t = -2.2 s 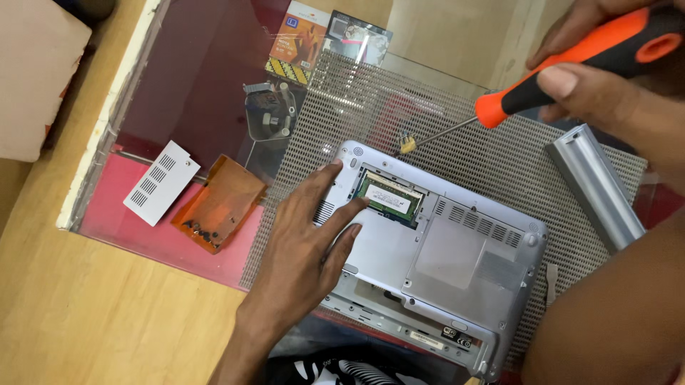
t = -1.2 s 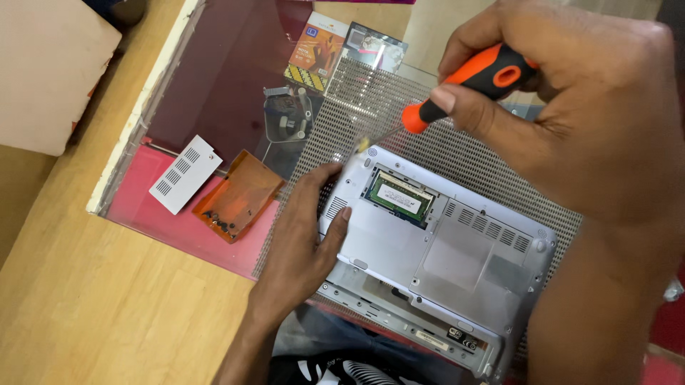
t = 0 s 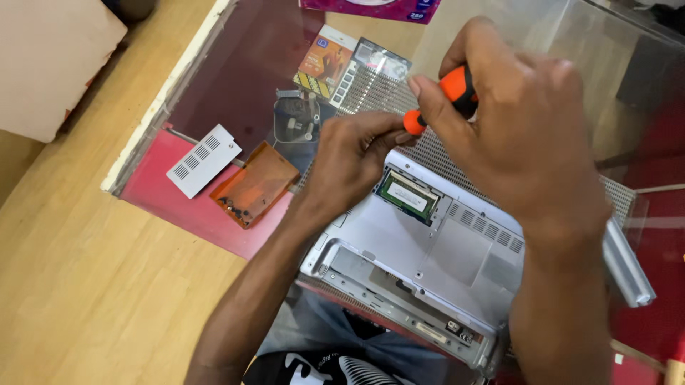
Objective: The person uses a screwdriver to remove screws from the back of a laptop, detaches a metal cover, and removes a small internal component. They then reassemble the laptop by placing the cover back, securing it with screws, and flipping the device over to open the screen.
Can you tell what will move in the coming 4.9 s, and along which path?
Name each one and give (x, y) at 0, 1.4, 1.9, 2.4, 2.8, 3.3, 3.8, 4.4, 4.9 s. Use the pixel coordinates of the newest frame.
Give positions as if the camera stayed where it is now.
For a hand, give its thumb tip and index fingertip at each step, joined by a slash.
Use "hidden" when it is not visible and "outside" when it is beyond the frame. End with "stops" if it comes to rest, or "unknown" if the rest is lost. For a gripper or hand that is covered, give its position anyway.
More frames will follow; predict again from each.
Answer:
orange and black screwdriver: (426, 113) (407, 117) (398, 103) (405, 109) (492, 104) (531, 114) (499, 122) (486, 138) (476, 139)
left hand: (413, 132)/(419, 129) (418, 143)/(393, 145) (413, 133)/(380, 142) (414, 132)/(385, 140) (367, 141)/(397, 116) (412, 143)/(427, 137) (424, 161)/(437, 149) (412, 164)/(427, 157) (389, 164)/(442, 145)
right hand: (413, 82)/(459, 81) (422, 110)/(407, 112) (538, 98)/(489, 123) (459, 106)/(465, 44) (514, 83)/(548, 41) (556, 83)/(602, 53) (503, 94)/(542, 76) (486, 129)/(503, 101) (452, 106)/(505, 124)

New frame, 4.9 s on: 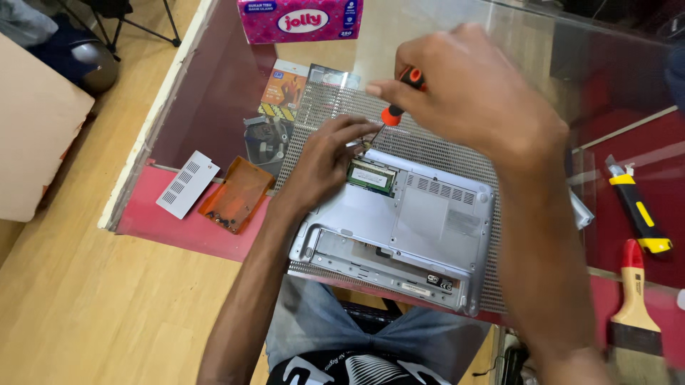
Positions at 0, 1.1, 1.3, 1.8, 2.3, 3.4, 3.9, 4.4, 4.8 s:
orange and black screwdriver: (394, 110) (387, 108) (377, 109) (387, 112) (450, 96) (595, 148) (597, 233) (597, 210) (609, 198)
left hand: (343, 153)/(379, 127) (398, 134)/(378, 140) (393, 136)/(368, 145) (399, 136)/(386, 137) (379, 152)/(389, 140) (404, 170)/(395, 172) (408, 179)/(417, 164) (405, 181)/(411, 163) (404, 184)/(411, 165)
right hand: (368, 88)/(413, 95) (383, 97)/(388, 82) (486, 64)/(476, 106) (426, 62)/(412, 51) (475, 85)/(465, 70) (616, 141)/(662, 114) (632, 222)/(632, 212) (655, 200)/(630, 211) (651, 179)/(654, 177)

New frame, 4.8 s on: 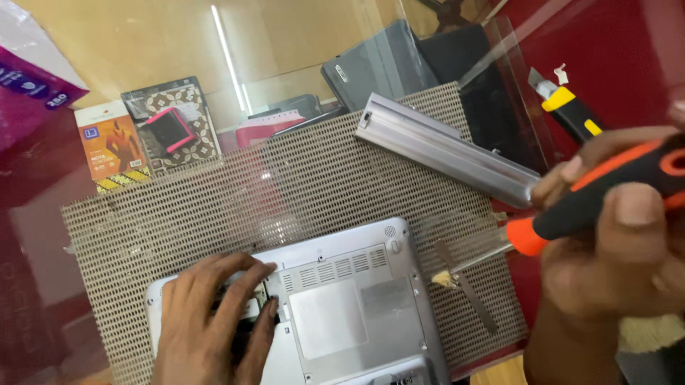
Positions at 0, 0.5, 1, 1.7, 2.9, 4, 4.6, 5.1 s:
orange and black screwdriver: (557, 221) (489, 225) (471, 213) (459, 229) (442, 230) (446, 232) (453, 243) (465, 235)
left hand: (274, 302)/(268, 266) (254, 310)/(259, 289) (262, 371)/(263, 340) outside/(303, 352) (422, 364)/(422, 263) (415, 374)/(425, 376) (437, 374)/(417, 380) (419, 355)/(424, 354)
right hand: (617, 191)/(611, 151) (517, 167)/(517, 166) (484, 153)/(501, 154) (461, 178)/(459, 155) (433, 168)/(476, 197) (435, 174)/(466, 189) (447, 191)/(442, 175) (464, 181)/(460, 161)

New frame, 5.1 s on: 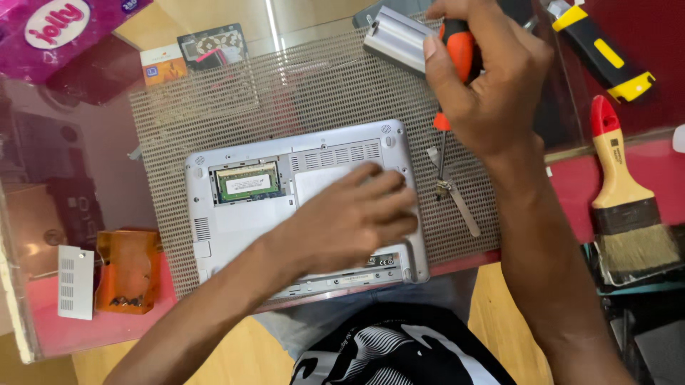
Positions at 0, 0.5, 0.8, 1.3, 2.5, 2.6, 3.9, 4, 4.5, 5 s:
orange and black screwdriver: (444, 113) (418, 130) stops
flat metal pry tool: (455, 195) (455, 195) (455, 195) (455, 195) (432, 275) (429, 278) (443, 263) (444, 260) (443, 256) (444, 246)
left hand: (396, 221)/(400, 220) (336, 157)/(342, 137) (335, 161)/(340, 139) (335, 160)/(341, 132) (334, 162)/(341, 132) (335, 161)/(342, 132) (311, 141)/(329, 130) (311, 140)/(329, 129) (391, 264)/(419, 200) (387, 249)/(413, 210)
right hand: (434, 38)/(432, 21) (376, 86)/(398, 59) (385, 95)/(401, 62) (457, 207)/(472, 203) (444, 290)/(441, 272) (439, 293)/(438, 277) (459, 273)/(452, 263) (461, 272)/(453, 257) (459, 261)/(443, 248) (460, 255)/(447, 244)

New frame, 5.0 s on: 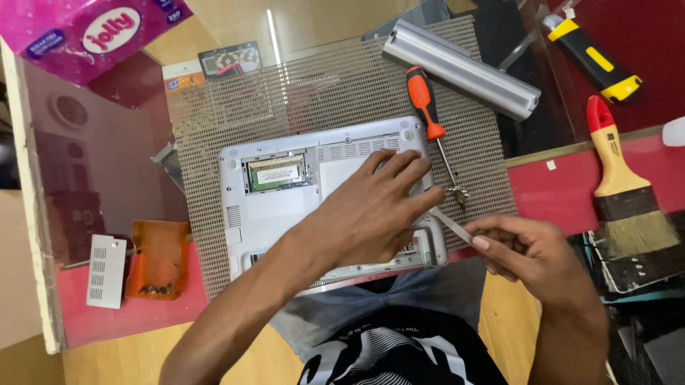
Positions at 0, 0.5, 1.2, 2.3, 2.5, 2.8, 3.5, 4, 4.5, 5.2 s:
flat metal pry tool: (462, 233) (460, 239) (461, 238) (480, 221) (529, 208) (537, 214) (558, 231) (540, 285) (520, 319) (514, 179)
large silver vented laptop cover: (348, 171) (348, 171) (385, 177) (379, 142) (393, 188) (420, 241) (432, 227) (394, 260) (383, 277) (59, 196)
left hand: (410, 236)/(435, 196) (411, 215)/(429, 189) (385, 198)/(404, 177) (335, 129)/(335, 139) (353, 163)/(354, 174) (396, 211)/(396, 217) (381, 216)/(384, 206) (348, 226)/(340, 202) (343, 234)/(337, 216) outside
right hand: (477, 243)/(464, 235) (475, 249)/(461, 240) (485, 250)/(468, 240) (499, 240)/(491, 235) (520, 238)/(513, 226) (457, 215)/(461, 204) (489, 198)/(473, 200) (448, 270)/(454, 270) (434, 290)/(449, 288) (493, 187)/(491, 182)

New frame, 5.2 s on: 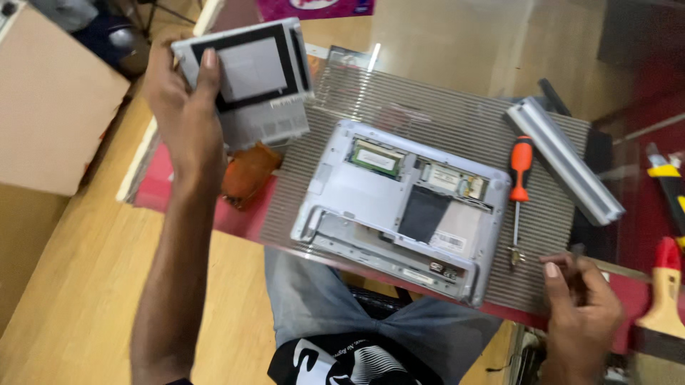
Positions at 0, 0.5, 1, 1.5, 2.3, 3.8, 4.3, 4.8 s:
orange and black screwdriver: (519, 188) (519, 188) (519, 188) (519, 188) (519, 188) (516, 222) (517, 261) (614, 224)
flat metal pry tool: (576, 269) (572, 251) (552, 244) (549, 238) (541, 238) hidden (555, 232) (555, 232)
large silver vented laptop cover: (248, 83) (300, 88) (302, 95) (309, 94) stops
left hand: (211, 54)/(202, 51) (288, 55)/(273, 51) (290, 77)/(270, 80) (355, 199)/(360, 177) (401, 240)/(413, 230) (418, 244)/(396, 207) (434, 251)/(434, 234) (436, 236)/(439, 211)
right hand: (553, 267)/(552, 262) (570, 261)/(567, 259) (550, 257)/(551, 251) (553, 258)/(552, 249) (549, 259)/(550, 253) (560, 209)/(581, 211) (560, 253)/(592, 256) (657, 229)/outside

